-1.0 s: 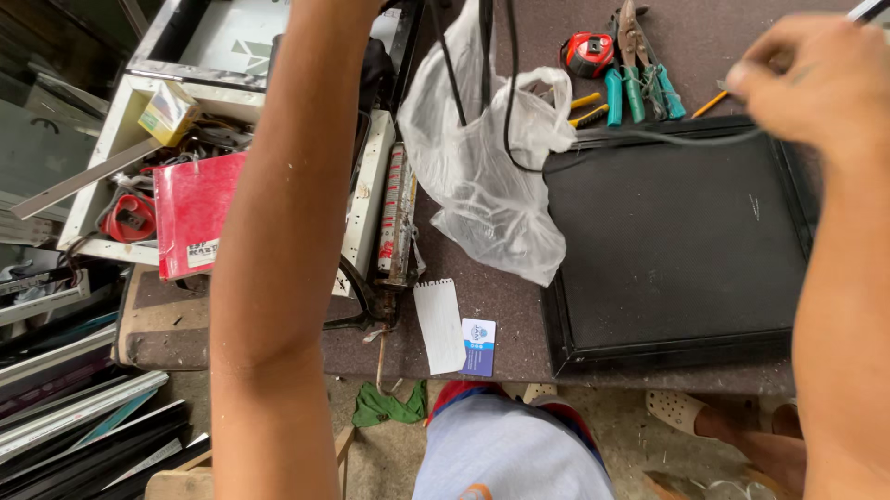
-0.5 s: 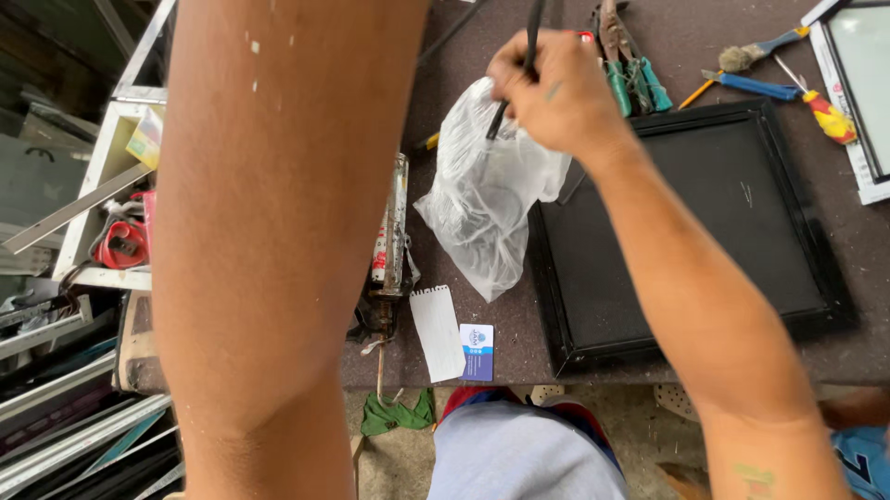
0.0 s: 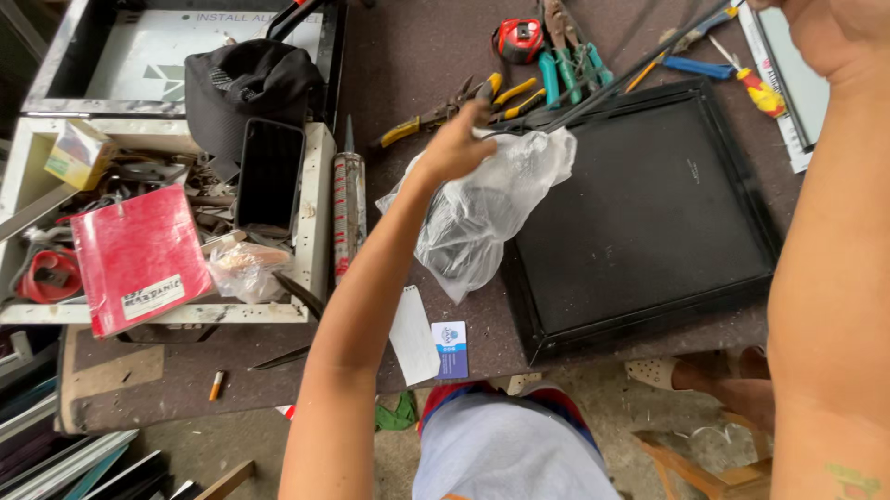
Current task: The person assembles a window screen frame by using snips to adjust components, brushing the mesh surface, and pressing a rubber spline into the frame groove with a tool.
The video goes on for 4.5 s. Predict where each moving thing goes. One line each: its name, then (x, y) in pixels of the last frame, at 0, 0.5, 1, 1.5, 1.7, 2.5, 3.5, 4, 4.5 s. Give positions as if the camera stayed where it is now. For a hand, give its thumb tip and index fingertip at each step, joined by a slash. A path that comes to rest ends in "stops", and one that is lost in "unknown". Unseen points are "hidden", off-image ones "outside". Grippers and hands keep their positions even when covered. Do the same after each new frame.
black rubber spline cord: (591, 100) (583, 148) (567, 149) (562, 254) (576, 274) (621, 299) (664, 274) (673, 276) (668, 282)
translucent white plastic bag: (477, 206) (475, 215) (498, 248) (498, 248) (498, 248) (498, 248) hidden hidden hidden
wooden-handled spline roller: hidden (732, 240) (688, 262) (737, 264) (822, 288) (847, 279) (859, 255) (829, 281) (817, 288)
left hand: (494, 144)/(487, 101) (438, 181)/(450, 171) (488, 163)/(486, 135) (652, 333)/(643, 315) (654, 350)/(660, 325) (692, 341)/(690, 337) (771, 309)/(772, 306) (783, 303)/(782, 303) (774, 310)/(780, 309)
right hand: outside (723, 150)/(741, 114) (683, 283)/(671, 241) (737, 263)/(722, 253) (825, 258)/(788, 264) (850, 253)/(821, 274) (868, 248)/(831, 214) (848, 287)/(830, 282) (825, 296)/(826, 288)

